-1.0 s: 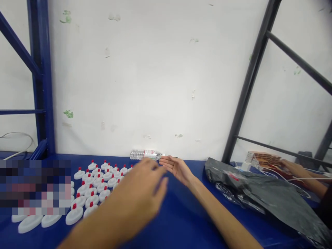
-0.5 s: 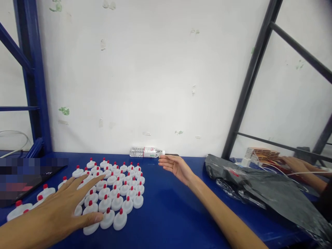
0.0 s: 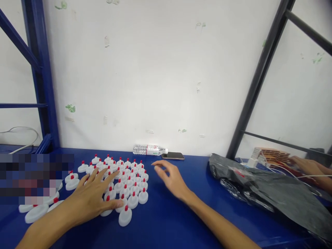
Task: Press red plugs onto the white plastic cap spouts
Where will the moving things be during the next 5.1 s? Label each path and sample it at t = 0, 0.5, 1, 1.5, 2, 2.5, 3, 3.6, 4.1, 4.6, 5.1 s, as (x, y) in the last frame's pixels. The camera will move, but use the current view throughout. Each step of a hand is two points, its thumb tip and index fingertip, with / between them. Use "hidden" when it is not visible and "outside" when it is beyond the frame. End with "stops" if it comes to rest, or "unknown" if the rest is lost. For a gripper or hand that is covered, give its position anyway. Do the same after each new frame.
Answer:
bunch of white caps with red plugs: (123, 183) (129, 177) (143, 168) (146, 171) (148, 172) (149, 174) (150, 175) stops
white spouted cap: hidden hidden hidden hidden (168, 169) (172, 170) (172, 172) (171, 179) stops
left hand: (119, 199)/(116, 173) (132, 186)/(132, 175) (151, 172)/(147, 166) (154, 168)/(149, 165) (156, 168)/(151, 165) (153, 164)/(149, 162) (154, 162)/(151, 160) (164, 168)/(161, 166) (163, 166)/(161, 163) (159, 163)/(156, 160) (162, 173)/(158, 170)
right hand: (154, 168)/(151, 166) (131, 195)/(130, 173) (152, 164)/(150, 167) (157, 155)/(159, 166) (165, 149)/(167, 162) (172, 146)/(170, 159) (173, 145)/(168, 160) (165, 166)/(165, 167) (163, 162)/(166, 167) (165, 165)/(169, 167) (169, 163)/(166, 164)

